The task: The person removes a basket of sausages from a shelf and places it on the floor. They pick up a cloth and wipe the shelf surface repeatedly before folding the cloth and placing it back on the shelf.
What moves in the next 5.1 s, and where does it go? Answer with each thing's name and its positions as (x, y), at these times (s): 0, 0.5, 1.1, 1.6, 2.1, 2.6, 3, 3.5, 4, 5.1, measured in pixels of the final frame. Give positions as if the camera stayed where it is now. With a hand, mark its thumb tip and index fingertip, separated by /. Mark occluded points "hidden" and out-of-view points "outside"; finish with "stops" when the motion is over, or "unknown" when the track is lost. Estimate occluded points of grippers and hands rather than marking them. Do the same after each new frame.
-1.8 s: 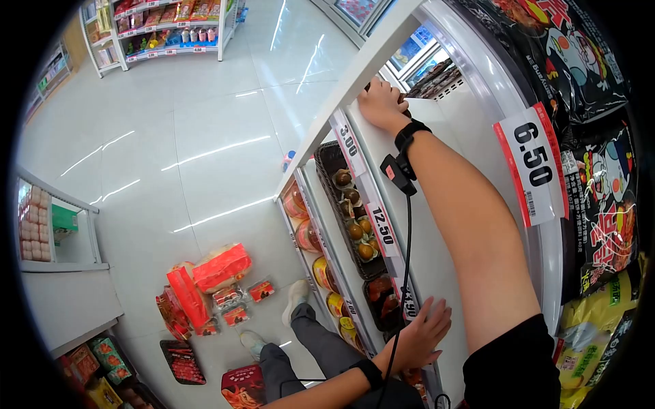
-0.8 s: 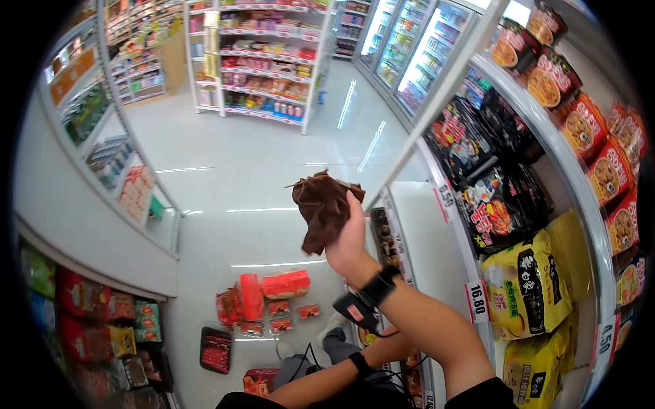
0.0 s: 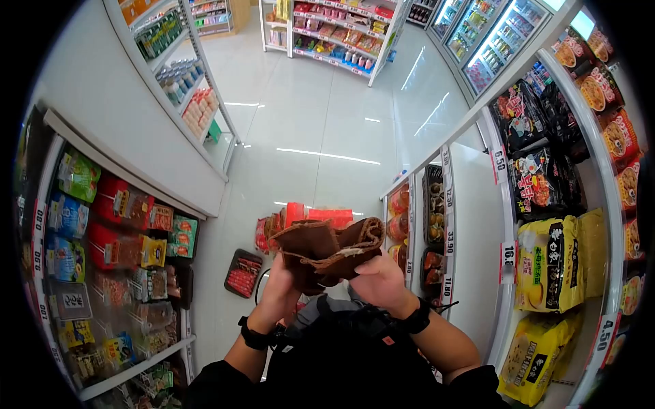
brown cloth: (325, 251) (352, 256) (354, 259) (377, 250) (388, 250) (393, 250) (391, 250) (375, 250) (371, 247) (365, 248)
left hand: (285, 267)/(304, 236) (334, 252)/(337, 235) (340, 254)/(343, 234) (342, 245)/(348, 229) (345, 264)/(344, 256) (333, 274)/(326, 266) (332, 272)/(334, 259) (295, 247)/(321, 241) (285, 235)/(314, 228) (290, 230)/(309, 228)
right hand: (361, 269)/(340, 226) (395, 248)/(393, 216) (373, 279)/(376, 253) (419, 237)/(409, 230) (432, 224)/(419, 221) (445, 225)/(433, 219) (446, 225)/(434, 219) (439, 235)/(427, 214) (431, 247)/(424, 213) (436, 239)/(426, 233)

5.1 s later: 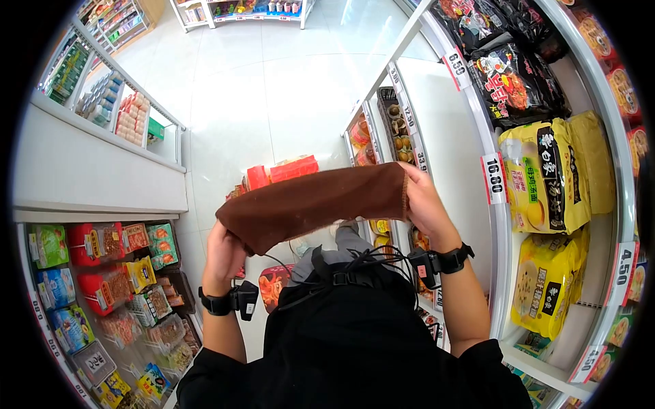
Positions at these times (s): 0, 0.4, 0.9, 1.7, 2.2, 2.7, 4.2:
brown cloth: (312, 202) (312, 198) (338, 191) (477, 269) (466, 273) (461, 217) (484, 222)
left hand: (226, 209)/(247, 198) (247, 188)/(274, 181) (337, 197)/(336, 175) (342, 203)/(350, 190) (326, 207)/(332, 199) (320, 208)/(325, 201) (325, 230)/(329, 228)
right hand: (396, 170)/(382, 165) (392, 167)/(369, 167) (371, 189)/(339, 183) (488, 262)/(493, 267) (464, 267)/(478, 268) (447, 208)/(466, 205) (479, 207)/(493, 209)

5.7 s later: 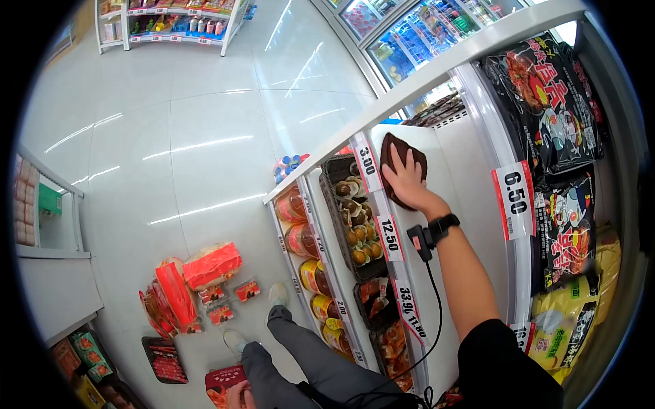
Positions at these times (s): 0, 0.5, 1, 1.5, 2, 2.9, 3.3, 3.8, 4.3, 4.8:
brown cloth: (403, 167) (405, 180) (430, 244) (445, 296) (453, 333) (452, 333) (453, 331) (451, 299) (431, 235) (412, 172)
11.80 price tag: (416, 323) (416, 323) (416, 323) (419, 334) (418, 345) (417, 363) stops
left hand: (250, 392)/(247, 383) (251, 395)/(250, 386) (314, 380)/(317, 367) (419, 337)/(431, 327) (426, 362)/(433, 357) (424, 379)/(426, 373) (423, 380)/(432, 373) (421, 377)/(432, 373) (421, 377)/(432, 373) (423, 377)/(426, 376)

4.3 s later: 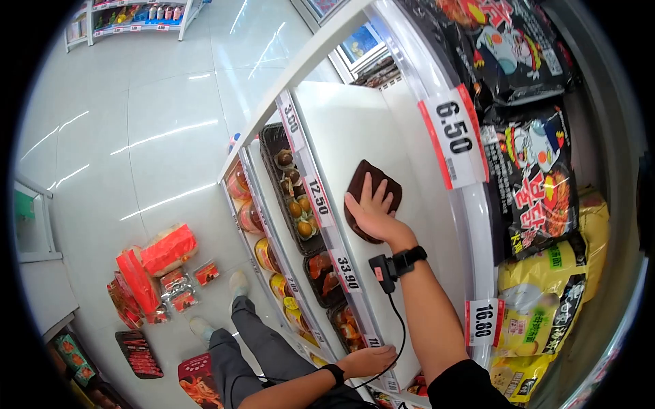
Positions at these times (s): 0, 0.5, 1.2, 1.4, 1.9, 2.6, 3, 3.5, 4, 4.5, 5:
brown cloth: (372, 198) (347, 130) (344, 97) (349, 98) hidden hidden (345, 89) (326, 94) (331, 95) (335, 95) (323, 94)
left hand: (382, 360)/(394, 355) (384, 359)/(386, 358) (382, 359)/(386, 357) (382, 361)/(388, 358) (383, 361)/(385, 359) (388, 362)/(389, 359) (386, 361)/(387, 359) (386, 363)/(386, 361) (384, 364)/(387, 360) (383, 365)/(383, 364) (381, 372)/(386, 367)
right hand: (345, 193)/(370, 173) (321, 125)/(334, 111) (321, 86)/(330, 74) (331, 91)/(347, 81) unknown

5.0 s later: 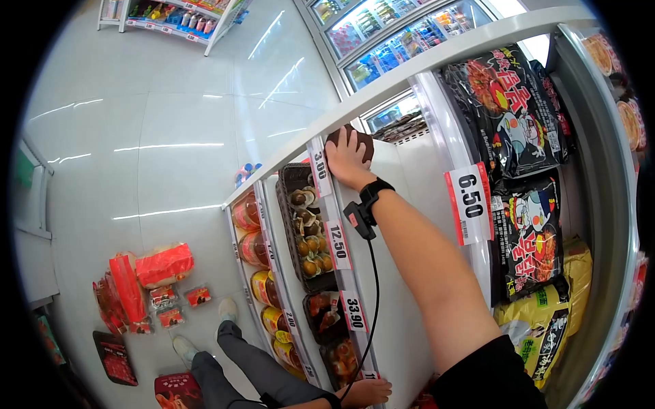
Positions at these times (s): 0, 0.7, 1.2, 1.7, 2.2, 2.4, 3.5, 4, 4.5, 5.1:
brown cloth: (350, 145) (360, 169) (402, 263) (403, 234) (393, 184) (394, 191) (414, 345) (403, 370) outside outside
left hand: (374, 405)/(379, 401) (377, 396)/(377, 396) (381, 398)/(385, 396) (379, 395)/(381, 394) (373, 398)/(377, 395) (371, 403)/(378, 395) outside outside outside outside
right hand: (328, 142)/(344, 127) (336, 172)/(352, 153) (384, 257)/(399, 247) (391, 222)/(405, 217) (382, 173)/(395, 169) (384, 181)/(395, 172) (402, 340)/(413, 331) (395, 368)/(408, 356) outside outside

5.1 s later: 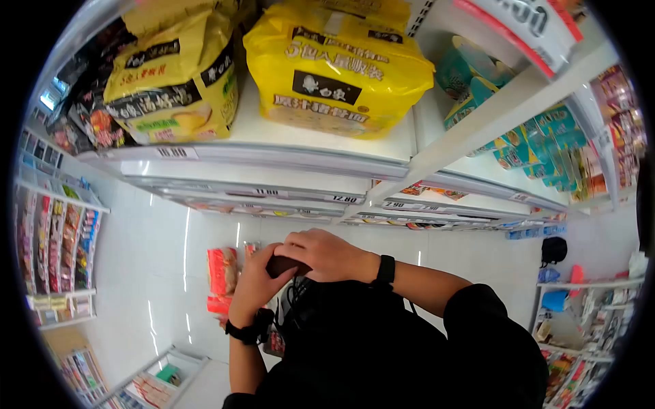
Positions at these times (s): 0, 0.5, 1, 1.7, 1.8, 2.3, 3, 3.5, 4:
brown cloth: (287, 266) (328, 263) (321, 253) (297, 221) (297, 211) (294, 207) (270, 201) (269, 207) (269, 207)
left hand: (295, 260)/(287, 239) (332, 269)/(319, 249) (315, 248)/(312, 244) (294, 217)/(295, 215) (296, 207)/(295, 204) (298, 205)/(296, 205) (273, 199)/(264, 200) (279, 248)/(275, 247) (257, 308)/(257, 307)
right hand: (303, 269)/(281, 244) (338, 274)/(328, 258) (333, 259)/(330, 254) (361, 247)/(356, 241) (368, 249)/(363, 243) (370, 250)/(367, 247) (369, 252)/(367, 249) (332, 257)/(329, 252) (206, 278)/(209, 284)

